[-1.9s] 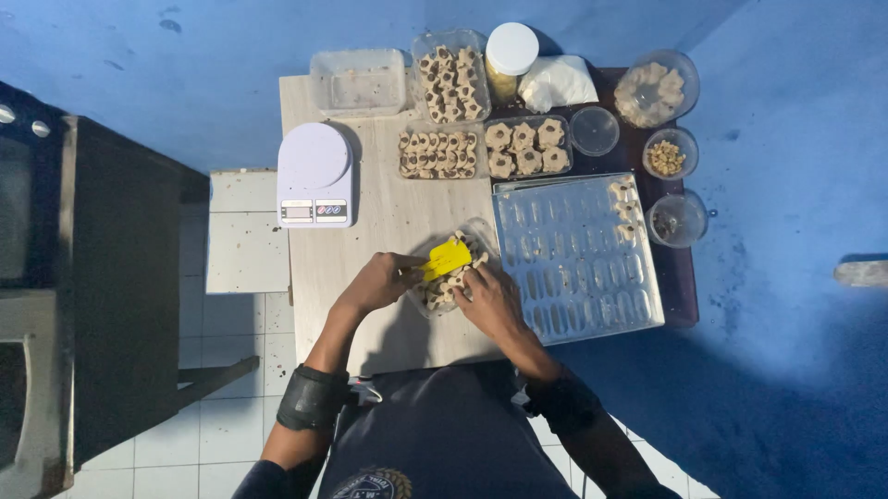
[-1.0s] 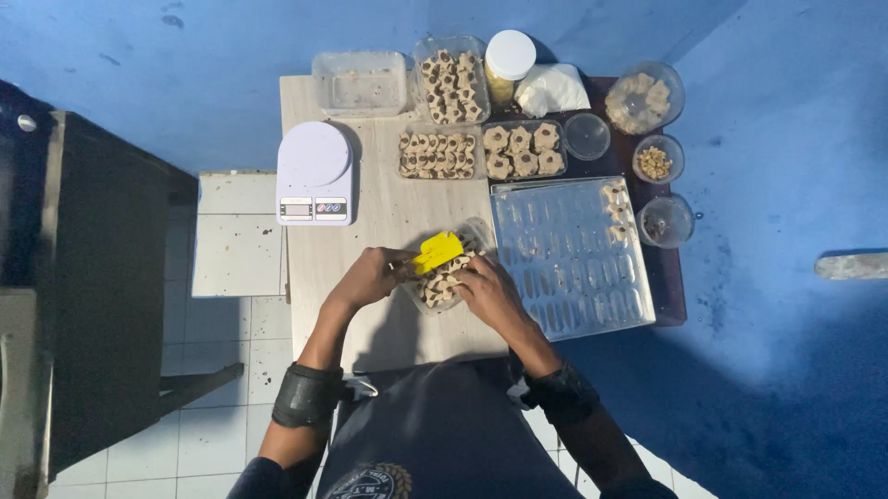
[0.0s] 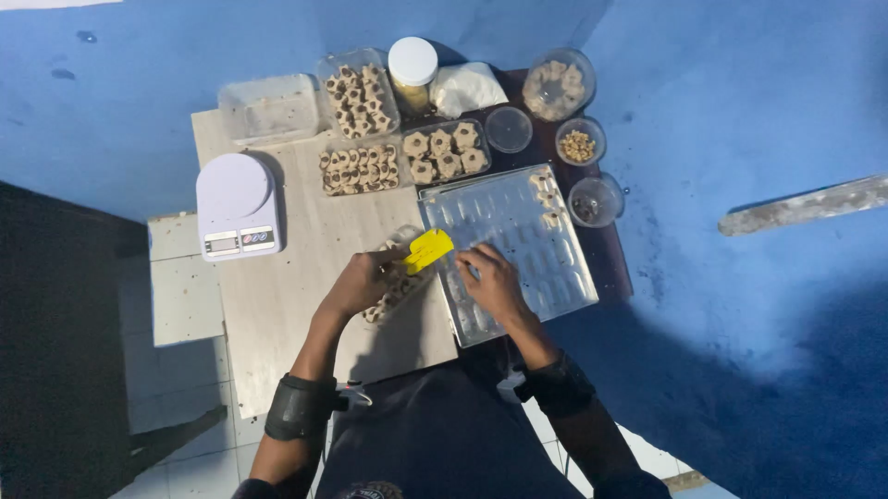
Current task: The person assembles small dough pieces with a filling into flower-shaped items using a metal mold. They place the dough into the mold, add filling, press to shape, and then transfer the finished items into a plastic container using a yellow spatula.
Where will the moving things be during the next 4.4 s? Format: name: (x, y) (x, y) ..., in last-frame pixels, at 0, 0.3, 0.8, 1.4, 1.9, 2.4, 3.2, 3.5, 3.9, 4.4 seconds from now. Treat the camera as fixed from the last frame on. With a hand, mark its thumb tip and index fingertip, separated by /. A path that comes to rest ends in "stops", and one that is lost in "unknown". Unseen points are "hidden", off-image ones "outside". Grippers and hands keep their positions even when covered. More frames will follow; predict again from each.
yellow spatula: (423, 254) (496, 242) (536, 231) (527, 246) (550, 231) (560, 230) (478, 250) (426, 263) (362, 268) (312, 271)
small flower-shaped cookie: (551, 219) (551, 219) (551, 219) (551, 219) (551, 219) (576, 215) (491, 227) (444, 243) (385, 254) (362, 263)
left hand: (397, 270)/(405, 253) (478, 255)/(478, 243) (523, 247)/(519, 235) (520, 262)/(516, 253) (541, 240)/(536, 234) (550, 238)/(549, 231) (470, 270)/(468, 260) (419, 284)/(417, 273) (352, 287)/(351, 275) (297, 289)/(299, 279)
right hand: (458, 263)/(460, 255) (568, 225)/(571, 217) (576, 205)/(572, 199) (574, 202)/(578, 201) (605, 200)/(610, 207) (596, 233)/(599, 236) (507, 236)/(490, 216) (456, 244)/(432, 231) (390, 252)/(378, 239) (361, 271)/(357, 260)

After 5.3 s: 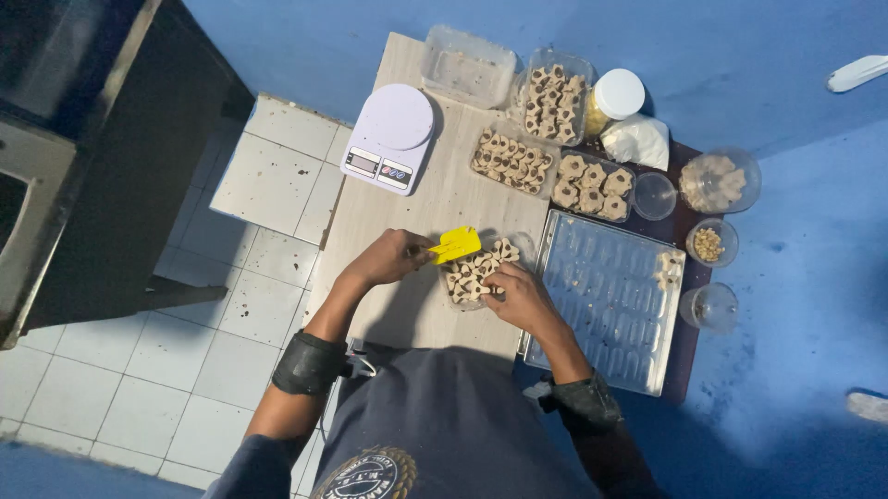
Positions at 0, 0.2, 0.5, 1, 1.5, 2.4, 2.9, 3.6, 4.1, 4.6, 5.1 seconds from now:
yellow spatula: (451, 247) (451, 247) (450, 245) (448, 245) (444, 245) (446, 245) (445, 247) (443, 246) (453, 248) (557, 285) (621, 306)
left hand: (430, 257)/(432, 246) (431, 257)/(433, 245) (429, 256)/(432, 246) (426, 257)/(429, 250) (420, 256)/(426, 246) (423, 259)/(428, 245) (425, 258)/(431, 244) (423, 258)/(427, 246) (433, 260)/(436, 251) (533, 296)/(534, 283) (605, 316)/(609, 303)
right hand: (485, 297)/(487, 285) (485, 299)/(485, 285) (482, 296)/(484, 284) (484, 296)/(485, 286) (493, 296)/(487, 286) (506, 288)/(485, 280) (502, 286)/(480, 282) (477, 295)/(470, 293) (485, 289)/(481, 281) (594, 316)/(593, 307) (660, 348)/(665, 337)

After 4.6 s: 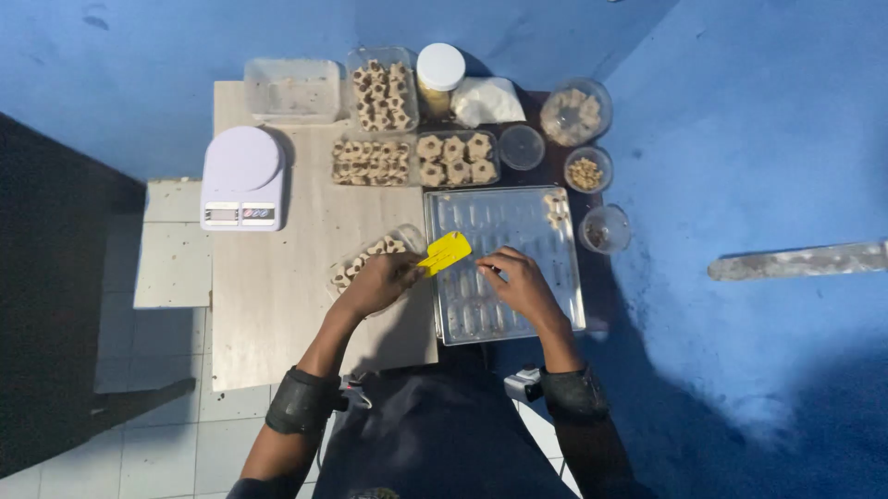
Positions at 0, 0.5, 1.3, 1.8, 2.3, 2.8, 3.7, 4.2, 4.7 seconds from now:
yellow spatula: (441, 255) (520, 253) (558, 237) (496, 263) (401, 308) (318, 307) (287, 279) (300, 269) (385, 256)
small flower-shaped cookie: (556, 218) (556, 218) (574, 223) (521, 244) (425, 281) (359, 280) hidden hidden hidden
left hand: (420, 273)/(423, 262) (508, 267)/(511, 254) (545, 247)/(544, 234) (480, 285)/(481, 265) (390, 332)/(387, 316) (308, 333)/(306, 315) (271, 305)/(273, 286) (282, 290)/(285, 274) (365, 276)/(368, 258)
right hand: (481, 270)/(479, 262) (565, 277)/(567, 265) (576, 258)/(573, 251) (545, 253)/(528, 234) (432, 287)/(415, 273) (369, 284)/(357, 269) (350, 294)/(345, 292) (354, 287)/(350, 281) (439, 260)/(439, 250)

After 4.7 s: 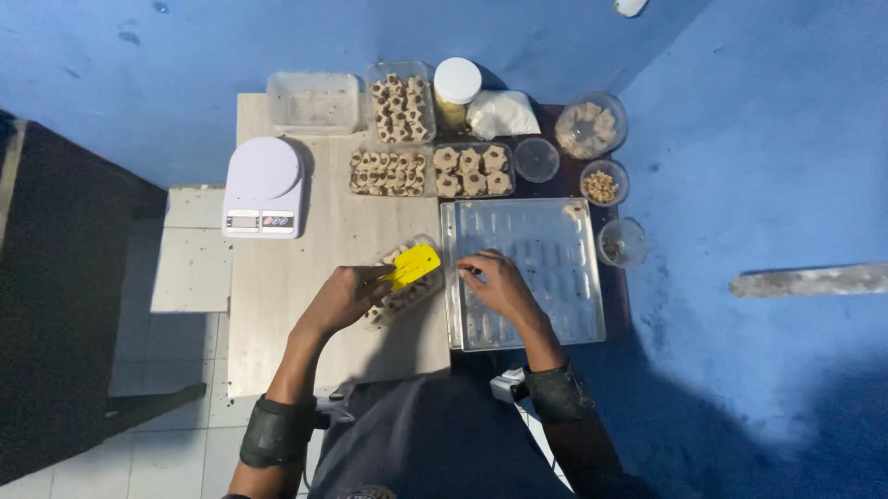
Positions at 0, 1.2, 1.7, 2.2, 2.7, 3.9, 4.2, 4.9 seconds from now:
yellow spatula: (408, 268) (542, 231) (554, 232) (551, 237) (560, 240) (343, 290) (307, 283) (274, 273)
clear container of small flower cookies: (404, 283) (404, 283) (404, 283) (404, 283) (404, 283) (404, 283) (404, 283) (373, 269)
small flower-shaped cookie: (574, 211) (574, 211) (574, 211) (574, 229) (583, 233) (396, 258) (372, 259) hidden
left hand: (388, 287)/(391, 269) (531, 242)/(531, 237) (542, 248)/(538, 235) (542, 248)/(539, 240) (548, 248)/(552, 235) (333, 318)/(332, 297) (293, 311)/(294, 291) (258, 301)/(262, 279)
right hand: (461, 272)/(460, 263) (551, 260)/(573, 222) (551, 262)/(564, 227) (554, 269)/(569, 232) (590, 247)/(589, 235) (396, 264)/(388, 251) (374, 266)/(367, 255) (345, 288)/(334, 282)

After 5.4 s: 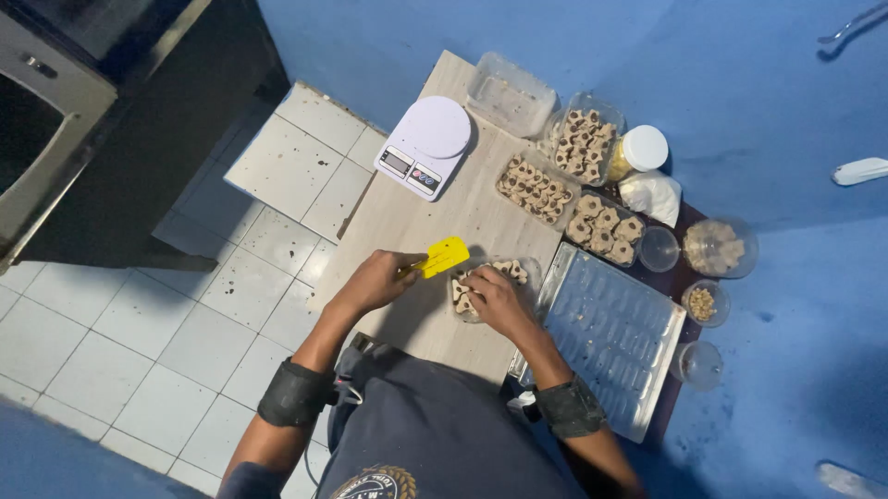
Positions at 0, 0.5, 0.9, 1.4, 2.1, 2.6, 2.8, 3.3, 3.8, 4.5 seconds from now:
yellow spatula: (438, 259) (519, 282) (536, 341) (506, 358) (498, 349) (498, 349) (498, 349) (498, 349) (498, 349) (491, 338)
clear container of small flower cookies: (494, 288) (509, 306) (507, 300) (496, 302) (503, 286) (507, 241) (509, 239) (512, 243) (512, 237) (514, 235)
left hand: (414, 274)/(423, 256) (504, 309)/(510, 288) (515, 317)/(515, 291) (456, 315)/(442, 312) (455, 287)/(450, 269) (463, 240)/(460, 221) (467, 231)/(463, 216) (463, 231)/(468, 216) (467, 224)/(471, 224) (470, 230)/(467, 212)
right hand: (468, 292)/(463, 282) (521, 295)/(514, 294) (551, 343)/(546, 346) (523, 349)/(523, 359) (535, 307)/(530, 304) (527, 273)/(521, 274) (531, 268)/(526, 267) (558, 265)/(557, 262) (575, 246)/(574, 244) (514, 335)/(511, 313)

